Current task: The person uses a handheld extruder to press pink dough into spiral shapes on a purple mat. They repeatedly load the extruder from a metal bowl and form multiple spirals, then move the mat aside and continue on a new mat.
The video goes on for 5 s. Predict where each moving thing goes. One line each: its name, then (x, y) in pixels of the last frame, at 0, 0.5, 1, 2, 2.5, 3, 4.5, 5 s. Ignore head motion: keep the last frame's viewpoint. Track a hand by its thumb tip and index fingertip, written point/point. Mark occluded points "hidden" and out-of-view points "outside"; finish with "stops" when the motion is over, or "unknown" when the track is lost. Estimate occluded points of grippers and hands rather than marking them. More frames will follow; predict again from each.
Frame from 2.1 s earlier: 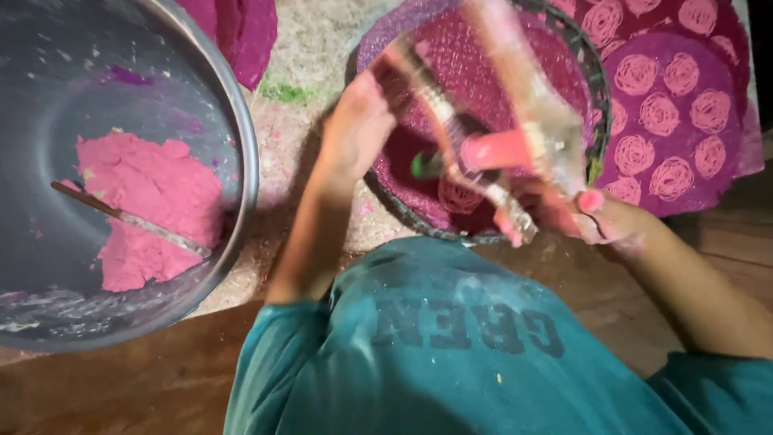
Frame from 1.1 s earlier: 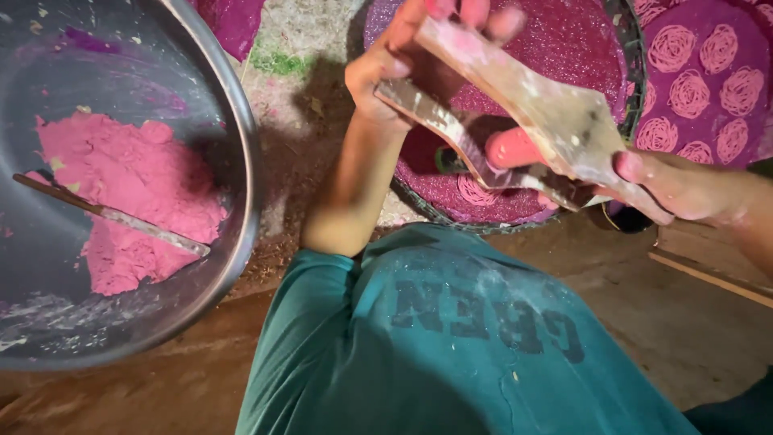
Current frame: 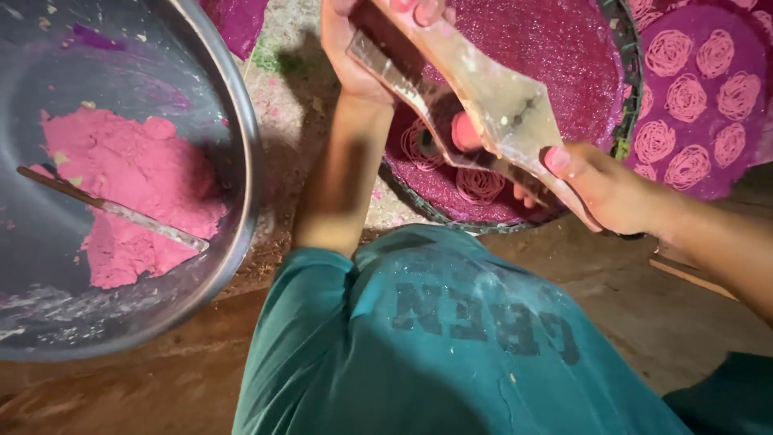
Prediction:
wooden hand-press dough extruder: (489, 121) (509, 106) (529, 79) (479, 42) (476, 30) (508, 12) outside outside
left hand: outside/(392, 11) (384, 15)/(423, 14) (387, 113)/(398, 76) outside unknown
right hand: (557, 155)/(524, 193) (582, 135)/(544, 167) (592, 111)/(541, 130) (541, 69)/(525, 114) (542, 54)/(521, 103) (572, 35)/(559, 74) (578, 10)/(574, 64) outside/(586, 37)

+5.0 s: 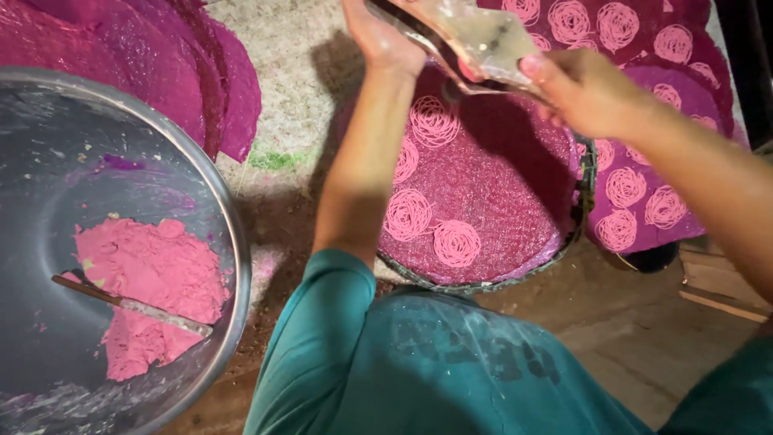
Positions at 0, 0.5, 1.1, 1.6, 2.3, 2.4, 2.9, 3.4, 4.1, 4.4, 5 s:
wooden hand-press dough extruder: (477, 51) (488, 51) (507, 40) (518, 67) (521, 69) (533, 64) (541, 57) (541, 62) (599, 63) (557, 98) outside
right hand: (530, 62)/(530, 99) (539, 64)/(544, 100) (545, 68)/(543, 92) (566, 84)/(566, 123) (569, 80)/(571, 124) (591, 75)/(590, 105) (592, 68)/(586, 84) (595, 83)/(581, 95) (637, 93)/(600, 118) (614, 173)/(606, 146) outside

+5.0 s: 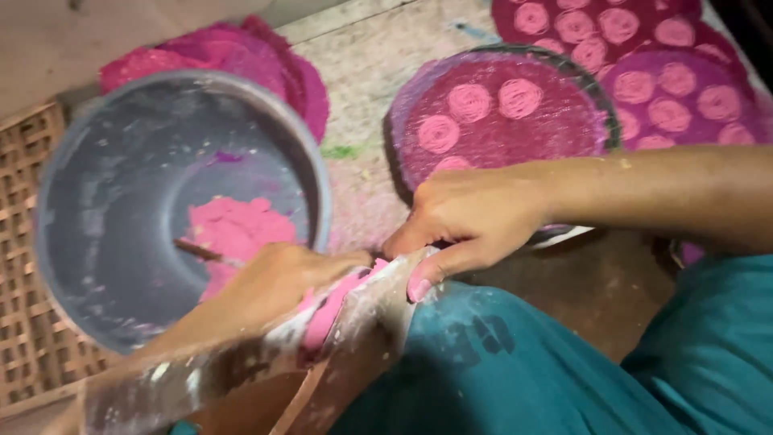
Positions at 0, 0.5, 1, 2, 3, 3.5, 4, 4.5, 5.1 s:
wooden hand-press dough extruder: (332, 326) (145, 295) (13, 320) (58, 309) outside (2, 307) (28, 287) (25, 283) (9, 284)
knife with brown handle: (208, 254) (202, 268) (196, 282) (140, 205) (225, 273) (173, 256) (163, 280) (191, 287) (215, 332)
left hand: (332, 287)/(364, 257) (147, 342)/(175, 312) (58, 325)/outside (60, 356)/(65, 322) (2, 294)/outside (30, 305)/outside (43, 286)/outside (35, 279)/outside (24, 284)/outside
right hand: (426, 299)/(432, 271) (182, 197)/(175, 199) (195, 315)/(188, 296) (121, 227)/(52, 229) (217, 278)/(203, 277) (184, 276)/(154, 260) (172, 293)/(132, 281) (195, 288)/(184, 276) (215, 354)/(204, 354)

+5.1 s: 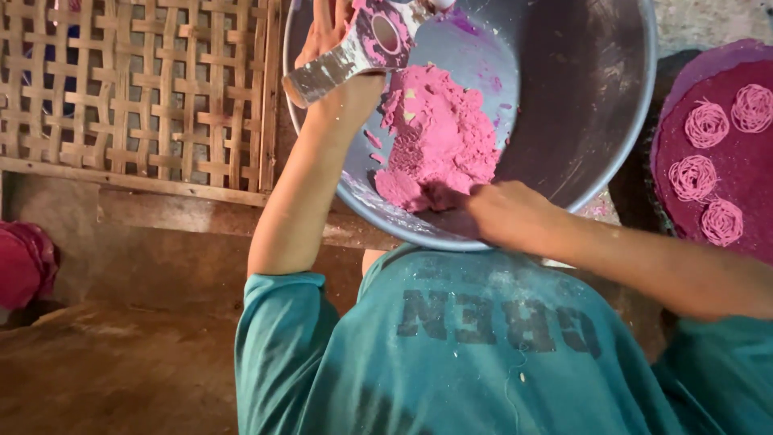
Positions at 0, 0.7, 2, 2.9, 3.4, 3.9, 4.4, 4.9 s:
wooden hand-press dough extruder: (377, 34) (434, 89) (415, 91) (379, 18) (391, 29) (366, 27) (653, 219) outside
knife with brown handle: (457, 196) (535, 82) (561, 101) (428, 111) (472, 97) (465, 143) stops
scoop of pink dough: (435, 193) (452, 102) (427, 96) (386, 23) (362, 25) (341, 27) hidden hidden
left hand: (379, 42)/outside (460, 145)/(460, 95) (443, 111)/(436, 54) (403, 42)/outside (380, 25)/outside (393, 75)/(393, 45) (604, 223)/(610, 209) outside
right hand: (472, 220)/(446, 211) (523, 119)/(505, 98) (527, 135)/(504, 102) (475, 161)/(465, 130) (494, 133)/(482, 103) (492, 133)/(477, 89) outside outside

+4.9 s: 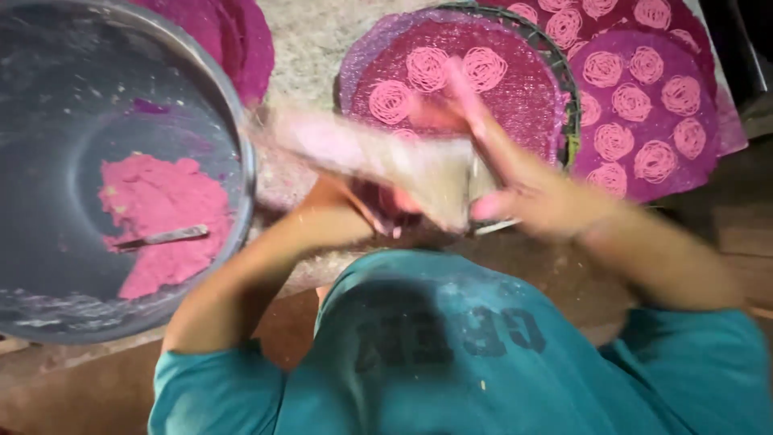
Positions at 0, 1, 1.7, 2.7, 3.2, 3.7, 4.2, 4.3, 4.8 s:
wooden hand-press dough extruder: (405, 175) (472, 88) (470, 71) (521, 54) (566, 65) (523, 82) (514, 86) (527, 89) (532, 87)
left hand: (414, 218)/(417, 177) outside/(388, 2) unknown
right hand: (493, 213)/(455, 84) (522, 107)/(502, 146) (515, 89)/(505, 130) (561, 85)/(543, 117) (612, 101)/(556, 121) (562, 108)/(549, 161) (557, 104)/(552, 155) (568, 104)/(564, 157) (571, 104)/(567, 149)

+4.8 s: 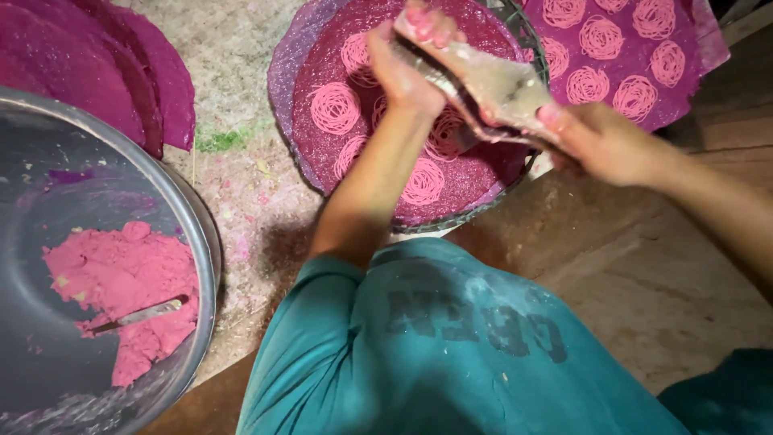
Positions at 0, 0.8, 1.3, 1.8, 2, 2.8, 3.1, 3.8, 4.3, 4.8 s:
wooden hand-press dough extruder: (498, 97) (515, 69) (499, 72) (479, 68) (502, 69) (502, 53) (503, 51) (644, 110) (621, 137) (203, 188)
left hand: (390, 10)/(411, 25) (417, 114)/(430, 97) outside/(421, 7) outside/(405, 6) outside/(419, 8) outside/(453, 8) (453, 73)/(458, 71) (453, 96)/(476, 63) (334, 172)/(337, 83) outside
right hand: (545, 111)/(549, 154) (557, 99)/(541, 128) (544, 86)/(542, 130) (528, 83)/(532, 120) (551, 73)/(555, 110) (551, 70)/(553, 89) (546, 76)/(546, 91) (650, 170)/(605, 154) (598, 237)/(552, 196) (239, 248)/(235, 249)

